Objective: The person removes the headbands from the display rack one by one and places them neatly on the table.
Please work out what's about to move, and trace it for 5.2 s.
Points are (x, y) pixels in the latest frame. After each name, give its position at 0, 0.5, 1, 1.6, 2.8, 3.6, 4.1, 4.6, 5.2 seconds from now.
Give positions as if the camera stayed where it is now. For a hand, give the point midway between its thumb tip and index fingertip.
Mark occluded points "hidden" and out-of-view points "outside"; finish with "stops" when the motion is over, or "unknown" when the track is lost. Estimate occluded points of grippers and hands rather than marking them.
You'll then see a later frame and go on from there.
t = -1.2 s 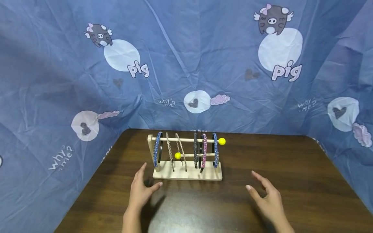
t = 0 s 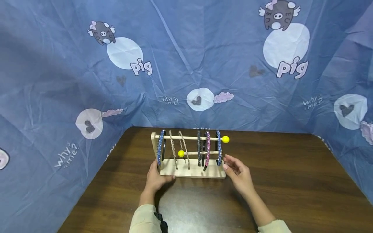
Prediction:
blue beaded headband: (219, 147) (219, 148) (221, 147) (223, 136) (245, 136) (242, 144) (238, 148) stops
right hand: (221, 159) (217, 162) (218, 160) (221, 151) (237, 147) (231, 150) (228, 153) (229, 153) (222, 152)

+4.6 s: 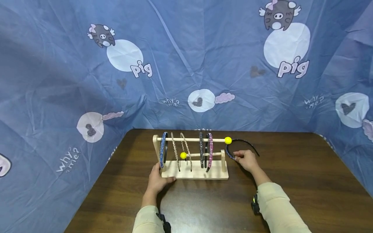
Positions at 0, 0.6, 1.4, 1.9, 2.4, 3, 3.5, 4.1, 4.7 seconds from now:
pink beaded headband: (210, 150) (210, 150) (211, 151) (215, 140) (223, 136) (243, 132) (257, 137) (276, 144) (278, 147)
right hand: (231, 154) (225, 153) (208, 161) (212, 155) (219, 152) (234, 147) (248, 149) (264, 152) (268, 154)

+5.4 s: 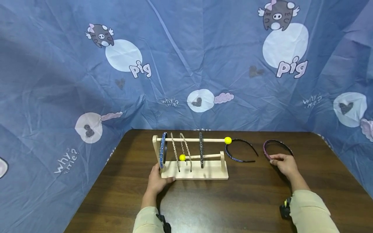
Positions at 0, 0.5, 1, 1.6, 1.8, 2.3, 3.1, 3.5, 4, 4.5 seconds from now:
dark grey beaded headband: (201, 150) (201, 150) (201, 150) (201, 150) (201, 150) (201, 150) (201, 150) (201, 150) (207, 142) (226, 129)
right hand: (264, 157) (264, 158) (264, 153) (249, 151) (244, 151) (224, 156) (201, 161) (198, 163) (205, 158) (219, 147)

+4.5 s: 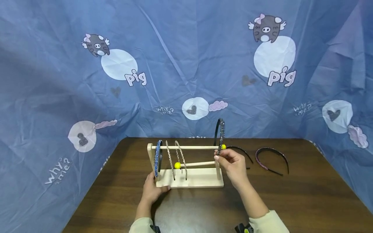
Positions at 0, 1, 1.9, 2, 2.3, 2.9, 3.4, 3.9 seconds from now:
dark grey beaded headband: (220, 136) (244, 163) (239, 183) (239, 183) (239, 179) stops
right hand: (214, 155) (237, 175) (236, 192) (236, 191) (233, 186) (232, 183) (223, 177) (208, 174)

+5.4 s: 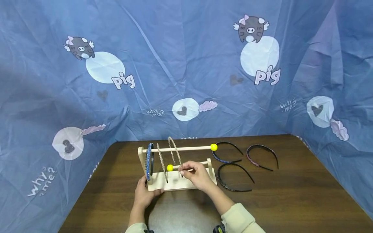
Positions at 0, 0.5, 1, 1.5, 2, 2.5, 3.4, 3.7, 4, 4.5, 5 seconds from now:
beige braided headband: (175, 153) (196, 144) (216, 141) (230, 140) (239, 155) (253, 165) (268, 178) (267, 178) (266, 180) (267, 176) (269, 180)
right hand: (179, 168) (187, 161) (200, 155) (218, 159) (235, 170) (249, 179) (261, 188) (260, 190) (262, 191) (263, 186) (260, 188)

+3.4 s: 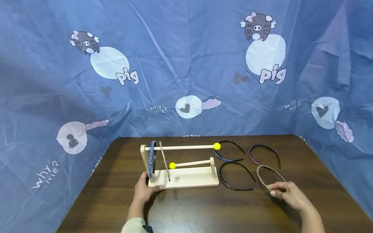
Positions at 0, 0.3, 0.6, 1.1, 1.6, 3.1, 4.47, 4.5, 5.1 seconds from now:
right hand: (262, 187) (262, 189) (263, 190) (265, 185) (261, 188) (211, 182) (168, 175) (168, 175) (163, 172)

